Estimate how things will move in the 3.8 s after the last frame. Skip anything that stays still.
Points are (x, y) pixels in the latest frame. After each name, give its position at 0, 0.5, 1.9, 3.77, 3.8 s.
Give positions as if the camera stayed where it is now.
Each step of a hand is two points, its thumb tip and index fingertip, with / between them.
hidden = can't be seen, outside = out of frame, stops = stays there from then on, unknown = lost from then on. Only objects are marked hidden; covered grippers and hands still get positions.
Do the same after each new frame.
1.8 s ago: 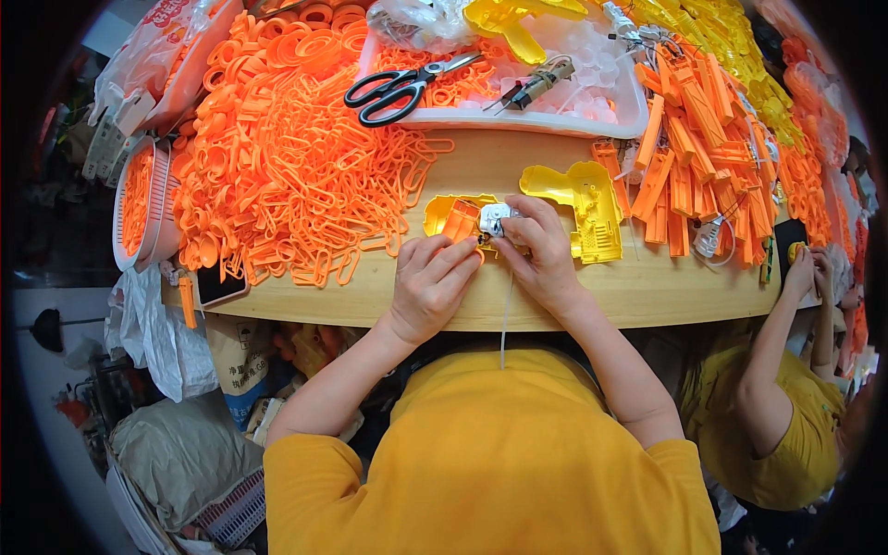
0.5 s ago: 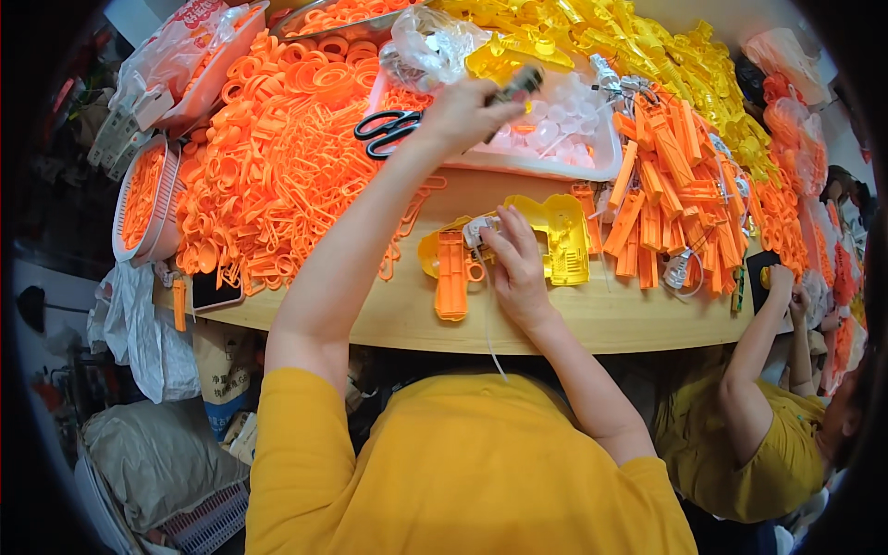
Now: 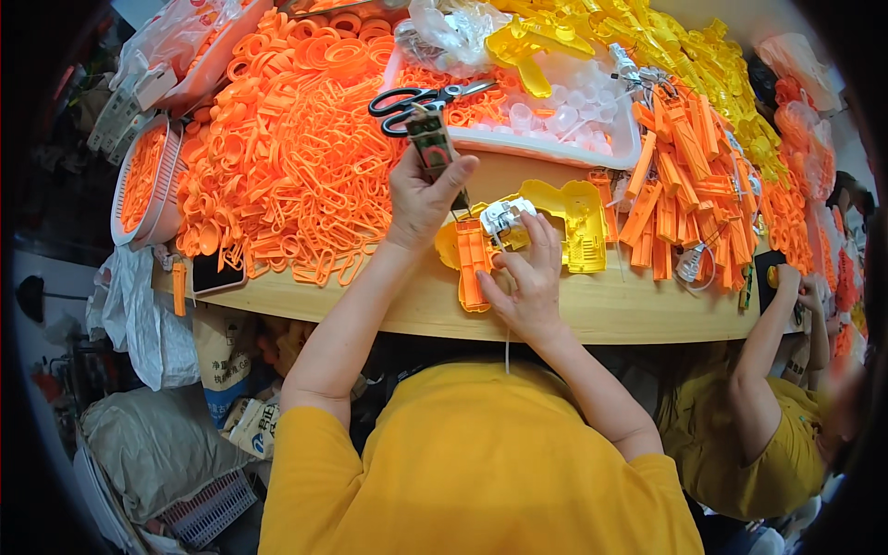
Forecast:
green battery tester with two prongs: (433, 146) (451, 158) (568, 123) stops
black-handled scissors: (423, 101) (423, 101) (434, 99) (417, 132) (414, 126)
yellow toy gun shell fitted with motor and orange battery holder: (480, 237) (482, 234) (460, 217) stops
left hand: (472, 157)/(452, 159) (490, 174)/(457, 178) (411, 112)/(408, 89) (406, 158)/(396, 139) (405, 144)/(394, 129)
right hand: (485, 273)/(502, 268) (490, 272)/(502, 271) (459, 261)/(482, 249) (638, 461)/(612, 433) (701, 512)/(645, 473)

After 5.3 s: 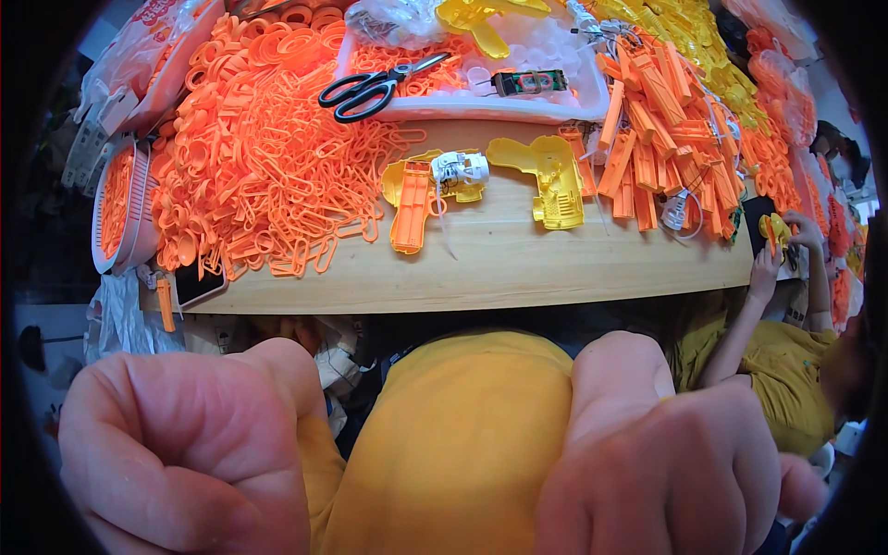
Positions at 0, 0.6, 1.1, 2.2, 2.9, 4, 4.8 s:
small translucent plastic cap: hidden hidden hidden hidden (478, 145) (488, 203) (483, 208)

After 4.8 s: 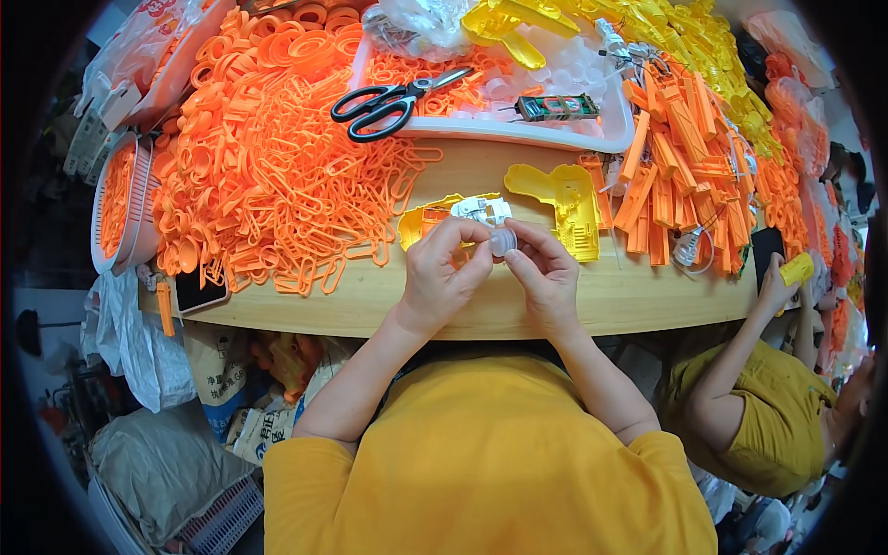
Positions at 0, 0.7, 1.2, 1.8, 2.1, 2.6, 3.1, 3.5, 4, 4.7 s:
yellow toy gun shell fitted with motor and orange battery holder: (444, 218) (442, 219) (447, 222) (457, 219) (457, 223) (448, 222) (445, 214) (447, 215) (447, 219) (406, 196)
small translucent plastic cap: (502, 241) (494, 247) (484, 243) (472, 239) (463, 237) (461, 246) (481, 231) (487, 233) hidden hidden
left hand: (489, 242)/(485, 237) (484, 258)/(484, 231) (482, 273)/(494, 246) (476, 256)/(473, 220) (471, 254)/(468, 217) (456, 257)/(463, 228) (469, 239)/(482, 213) (475, 245)/(492, 229) (477, 255)/(497, 241) (425, 235)/(444, 217)
right hand: (509, 256)/(509, 220) (503, 262)/(509, 218) (492, 266)/(490, 263) (530, 265)/(537, 268) (538, 228)/(531, 184) (502, 242)/(474, 205) (496, 238)/(473, 202) (494, 238)/(472, 204) (497, 238)/(472, 207) (495, 228)/(484, 179)

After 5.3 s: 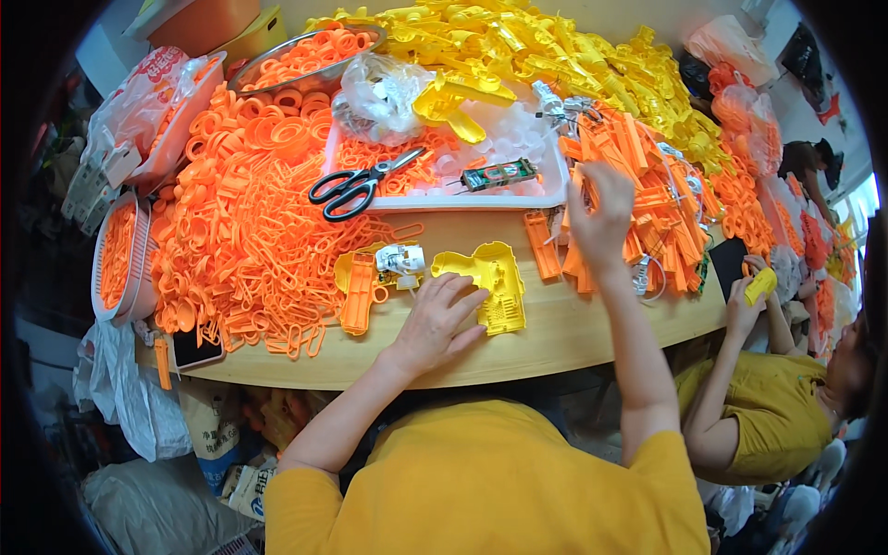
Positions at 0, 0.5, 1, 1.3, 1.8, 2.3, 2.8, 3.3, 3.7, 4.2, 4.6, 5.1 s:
orange battery holder: hidden (599, 146) (596, 168) (552, 154) (472, 243) (434, 261) (423, 309) (461, 328) (448, 325) (450, 346) (464, 340) (479, 337)
white motor unit with tube and wires: hidden hidden hidden (581, 111) (547, 188) (503, 278) (518, 331) (547, 298) (540, 344) (530, 311) (540, 353) (530, 327)
left hand: (479, 329)/(483, 293) (487, 305)/(491, 278) (539, 164)/(541, 166) (581, 155)/(559, 120) (541, 247)/(536, 219) (469, 269)/(456, 228) (442, 338)/(428, 297) (478, 344)/(486, 330) (458, 332)/(452, 320) (471, 323)/(476, 330) (464, 329)/(470, 337) (507, 365)/(492, 347)
right hand: (574, 185)/(582, 168) (596, 135)/(604, 135) (595, 115)/(596, 120) (568, 110)/(562, 112) (483, 276)/(518, 234) (490, 291)/(506, 262) (511, 336)/(513, 311) (526, 310)/(533, 287) (511, 339)/(529, 323) (554, 288)/(522, 290) (512, 342)/(513, 338) (551, 280)/(541, 300)

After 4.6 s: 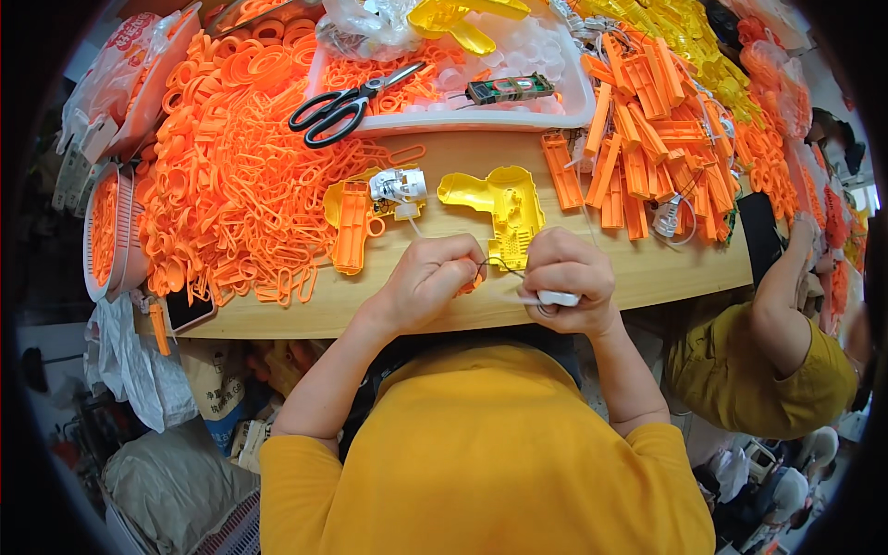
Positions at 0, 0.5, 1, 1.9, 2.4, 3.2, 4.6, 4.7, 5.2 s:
yellow toy gun half shell: (502, 205) (502, 205) (502, 205) (502, 205) (502, 205) (502, 205) (539, 218) (530, 232) (511, 269)
orange battery holder: (469, 279) (486, 275) (470, 296) hidden hidden (489, 212) (474, 262) (470, 268) (401, 268)
white motor unit with tube and wires: (558, 296) (545, 264) (546, 247) (525, 119) (528, 167) (542, 219) (465, 176) (459, 177) (499, 190)
left hand: (469, 266)/(476, 275) (518, 308)/(502, 286) (473, 210)/(497, 277) (496, 131)/(486, 125) (494, 178)/(493, 177) (501, 219)/(498, 211) (488, 199)/(475, 179) (480, 196)/(471, 183) (509, 212)/(488, 183)
right hand: (524, 281)/(526, 277) (570, 210)/(559, 233) (535, 217)/(527, 222) (498, 74)/(494, 81) (491, 146)/(489, 138) (545, 217)/(537, 193) (520, 271)/(583, 198) (499, 269)/(558, 196) (525, 229)/(517, 181)

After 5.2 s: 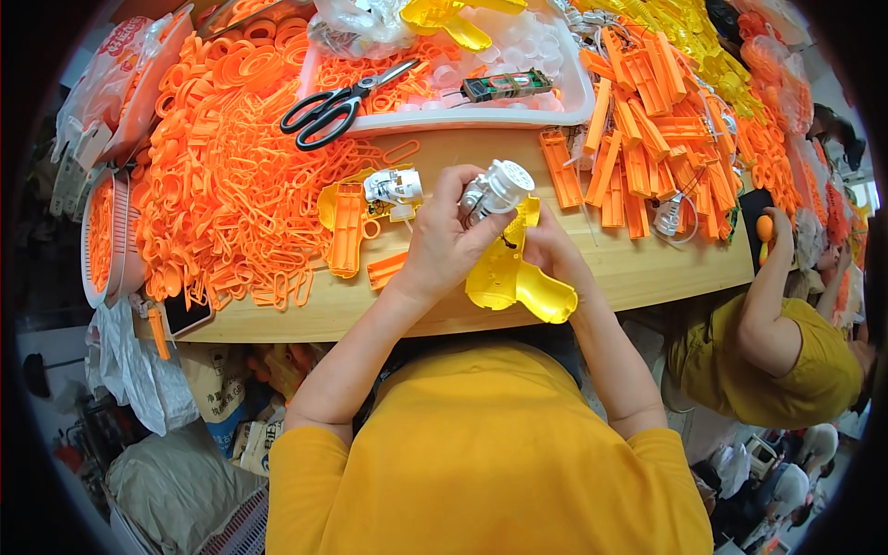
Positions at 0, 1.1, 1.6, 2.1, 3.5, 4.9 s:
yellow toy gun half shell: (509, 271) (512, 245) (506, 253) (514, 261) (480, 217) (476, 217)
white motor unit with tube and wires: (497, 190) (494, 221) (492, 225) (536, 212) (507, 224) (505, 219)
left hand: (507, 212)/(486, 182) (497, 244)/(490, 198) (492, 249)/(485, 203) (522, 232)/(525, 179) (477, 230)/(476, 224) (477, 233)/(471, 232)
right hand: (524, 229)/(516, 179) (491, 257)/(527, 182) (481, 272)/(518, 196) (527, 221)/(548, 191) (506, 240)/(518, 225) (506, 239)/(520, 222)

